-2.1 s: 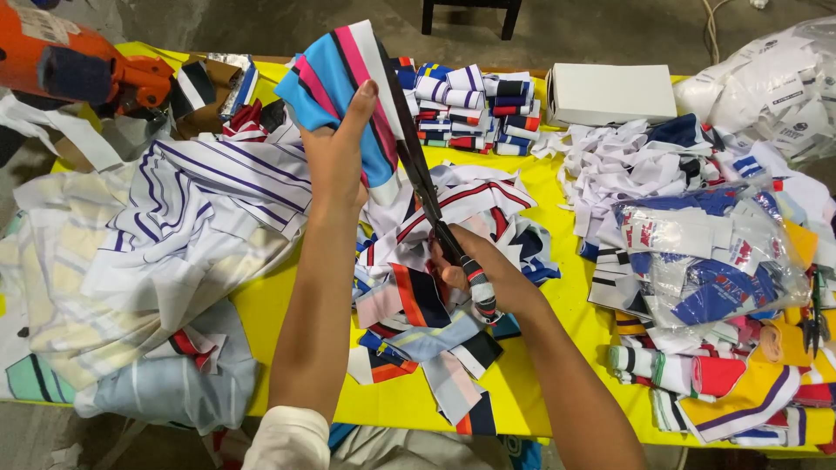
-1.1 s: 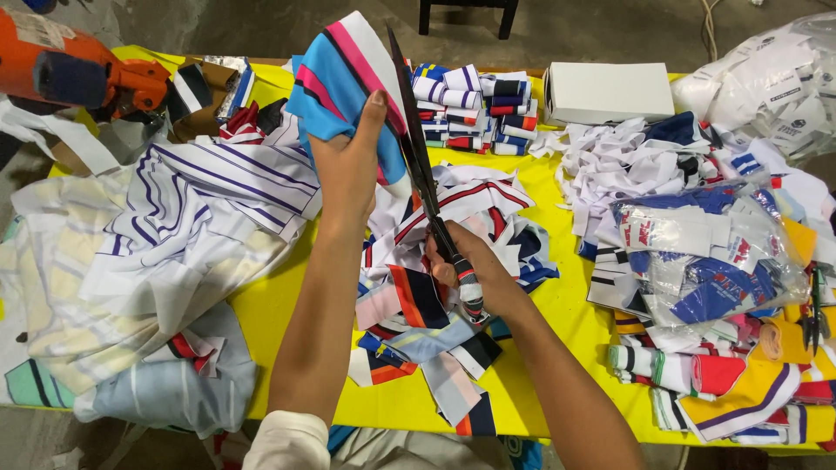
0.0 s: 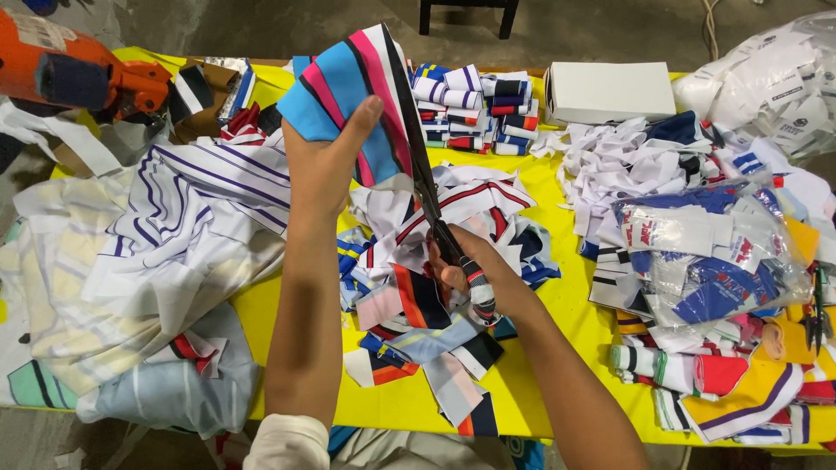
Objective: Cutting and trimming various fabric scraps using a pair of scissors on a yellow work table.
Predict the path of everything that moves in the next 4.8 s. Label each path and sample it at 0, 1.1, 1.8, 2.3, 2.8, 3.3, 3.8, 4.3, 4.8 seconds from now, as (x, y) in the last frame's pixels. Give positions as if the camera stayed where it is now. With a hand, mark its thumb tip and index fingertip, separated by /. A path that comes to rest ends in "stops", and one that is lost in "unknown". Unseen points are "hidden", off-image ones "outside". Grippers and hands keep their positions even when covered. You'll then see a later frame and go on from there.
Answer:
blue and pink striped fabric strip: (345, 97) (318, 101) (313, 101) (310, 99) (307, 100) (308, 99) (305, 99) (309, 99) (335, 99)
large black scissors with wrapped handle: (430, 209) (417, 220) (414, 216) (415, 216) (416, 217) (417, 217) (416, 217) (418, 216) (427, 213)
left hand: (376, 100)/(355, 74) (332, 89)/(314, 76) (329, 89)/(309, 71) (322, 92)/(304, 79) (319, 91)/(300, 80) (321, 90)/(299, 80) (318, 89)/(298, 76) (327, 89)/(303, 75) (372, 101)/(367, 84)
right hand: (437, 271)/(435, 260) (423, 286)/(427, 274) (418, 285)/(426, 275) (417, 281)/(432, 273) (416, 278)/(433, 269) (416, 274)/(434, 271) (415, 272)/(434, 274) (415, 276)/(434, 273) (432, 281)/(434, 269)

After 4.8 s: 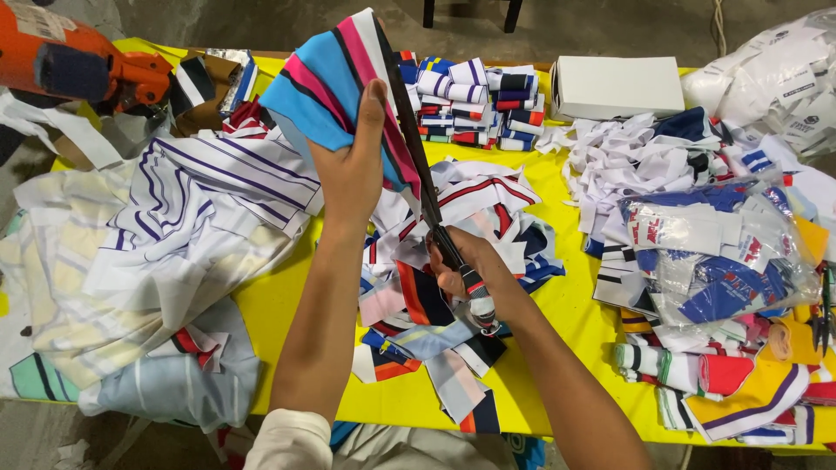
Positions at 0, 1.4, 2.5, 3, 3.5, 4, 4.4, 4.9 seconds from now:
blue and pink striped fabric strip: (340, 91) (327, 92) (345, 105) (351, 114) (351, 105) (356, 103) (347, 103) (343, 104)
left hand: (377, 94)/(372, 76) (343, 75)/(329, 66) (396, 101)/(362, 77) (412, 110)/(390, 88) (380, 86)/(368, 72) (383, 86)/(369, 71) (382, 86)/(357, 59) (377, 89)/(366, 64)
right hand: (436, 278)/(438, 265) (427, 271)/(428, 271) (431, 274)/(429, 265) (442, 276)/(430, 268) (439, 278)/(437, 277) (438, 278)/(443, 278) (435, 283)/(443, 284) (428, 285)/(439, 285)

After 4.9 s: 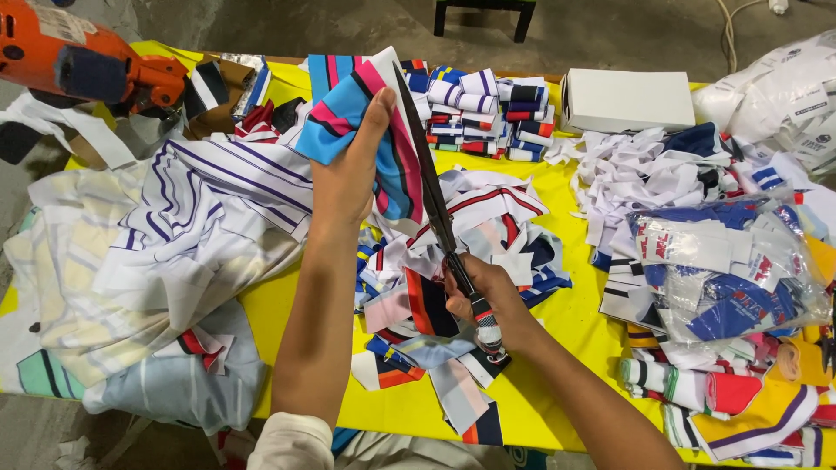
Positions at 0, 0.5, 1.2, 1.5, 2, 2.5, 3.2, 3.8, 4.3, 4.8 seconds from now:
blue and pink striped fabric strip: (361, 115) (358, 115) (356, 115) (354, 116) (345, 116) (332, 118) (328, 118) (310, 124) (434, 170) (393, 165)
large black scissors with wrapped handle: (443, 232) (443, 233) (440, 234) (440, 235) (438, 233) (437, 234) (435, 232) (460, 264) (455, 274) (455, 274)
left hand: (395, 101)/(384, 76) (381, 98)/(386, 88) (378, 97)/(373, 78) (378, 95)/(379, 83) (374, 97)/(371, 79) (352, 83)/(361, 85) (346, 80)/(357, 88) (305, 78)/(312, 86) (452, 164)/(467, 147) (230, 79)/(264, 70)
right hand: (438, 295)/(448, 296) (444, 297)/(449, 294) (441, 296)/(445, 294) (440, 295)/(449, 296) (440, 293)/(448, 293) (439, 295)/(451, 295) (437, 291)/(448, 291) (514, 309)/(501, 267) (473, 199)/(467, 194) (534, 255)/(533, 255)

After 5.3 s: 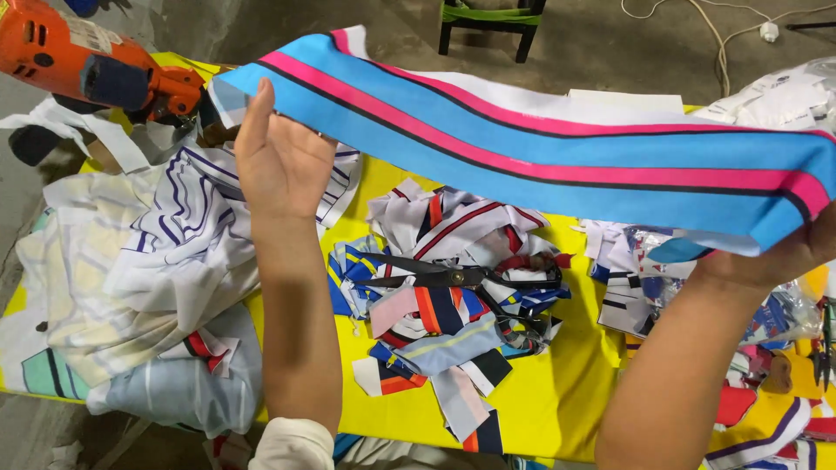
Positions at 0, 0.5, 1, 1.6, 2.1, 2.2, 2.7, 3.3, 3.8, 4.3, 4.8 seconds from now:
blue and pink striped fabric strip: (522, 157) (469, 188) (481, 201) (469, 210) (430, 204) (424, 199) (425, 185) (386, 180) (382, 173) (373, 164) (333, 150)
large black scissors with wrapped handle: (457, 277) (457, 277) (457, 277) (457, 277) (457, 277) (457, 277) (457, 277) (457, 277) (457, 277) (466, 273) (474, 247)
left hand: (266, 82)/(290, 53) (466, 180)/(455, 224) (470, 149)/(454, 195) (498, 181)/(462, 219) (437, 219)/(448, 217) (439, 220)/(443, 210) (440, 181)/(431, 188) (391, 148)/(395, 160) (377, 124)/(398, 143) (381, 126)/(379, 142) (318, 111)/(304, 118)
right hand: outside/(810, 142) (546, 192)/(548, 179) (511, 200)/(501, 188) (497, 198)/(495, 200) (456, 234)/(465, 231) (457, 233)/(468, 233) (493, 284)/(500, 255) (515, 299)/(510, 262) (511, 310)/(507, 274) (514, 328)/(511, 288) (522, 333)/(506, 301)

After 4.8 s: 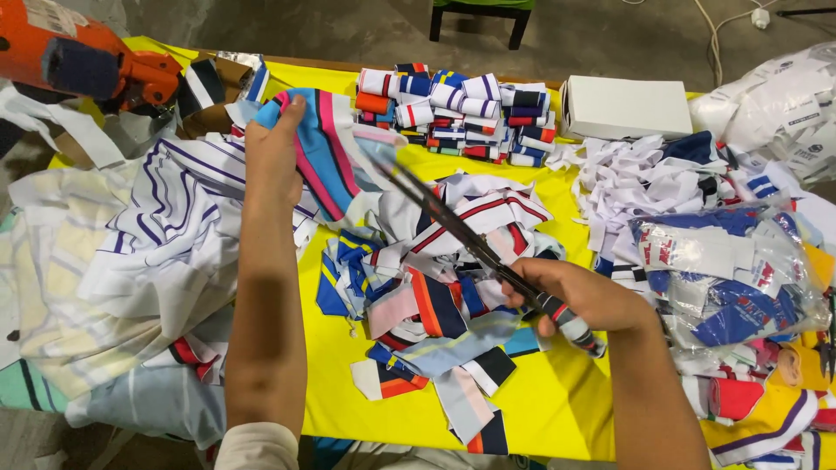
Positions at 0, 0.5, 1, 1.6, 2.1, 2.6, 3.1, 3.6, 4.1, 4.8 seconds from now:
blue and pink striped fabric strip: (320, 141) (321, 124) (380, 128) (391, 123) (400, 127) (397, 125) (393, 123) (386, 122) (387, 123) (392, 127)
large black scissors with wrapped handle: (477, 245) (441, 249) (457, 235) (460, 230) stops
left hand: (303, 99)/(288, 106) (333, 97)/(308, 75) (423, 152)/(396, 107) (422, 148)/(387, 105) (437, 158)/(399, 108) (432, 160)/(394, 111) (431, 152)/(398, 100) (428, 155)/(394, 104) (430, 156)/(391, 96) (432, 159)/(390, 98)
right hand: (526, 334)/(507, 299) (479, 328)/(450, 309) (476, 307)/(448, 304) (463, 316)/(443, 292) (470, 311)/(457, 299) (463, 306)/(441, 287) (460, 298)/(457, 286) (464, 296)/(461, 284) (468, 297)/(465, 293) (465, 294)/(465, 296)

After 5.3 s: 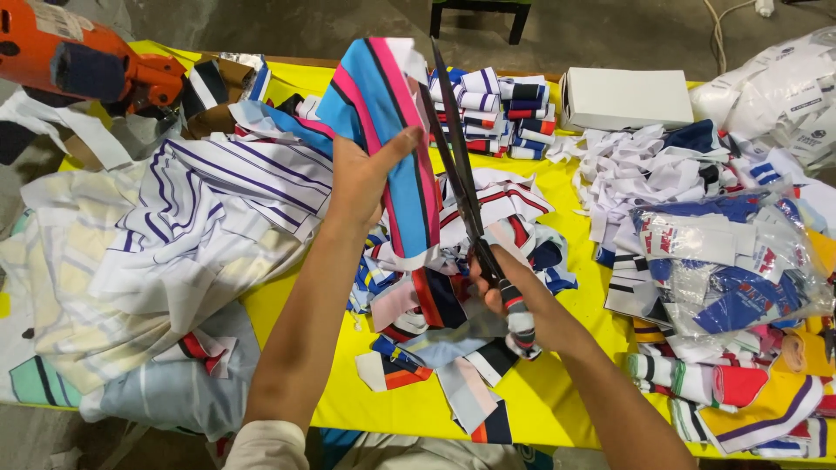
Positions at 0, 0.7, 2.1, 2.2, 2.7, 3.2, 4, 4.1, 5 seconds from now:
blue and pink striped fabric strip: (379, 128) (385, 164) (361, 136) (366, 135) (364, 133) (396, 147) (392, 139) (392, 139) (383, 133)
large black scissors with wrapped handle: (473, 222) (537, 199) (485, 240) (479, 240) (471, 238) (475, 226) (464, 228) stops
left hand: (424, 129)/(396, 99) (380, 133)/(378, 130) (388, 134)/(356, 96) (398, 141)/(368, 100) (387, 128)/(362, 93) (408, 120)/(383, 97) (422, 134)/(395, 102) (422, 136)/(395, 103) (406, 130)/(378, 98)
right hand: (480, 281)/(468, 282) (555, 238)/(530, 247) (550, 346)/(503, 297) (527, 339)/(490, 301) (500, 322)/(481, 299) (479, 295)/(474, 295) (472, 299)/(468, 289) (470, 300)/(467, 289) (466, 295)/(463, 292)

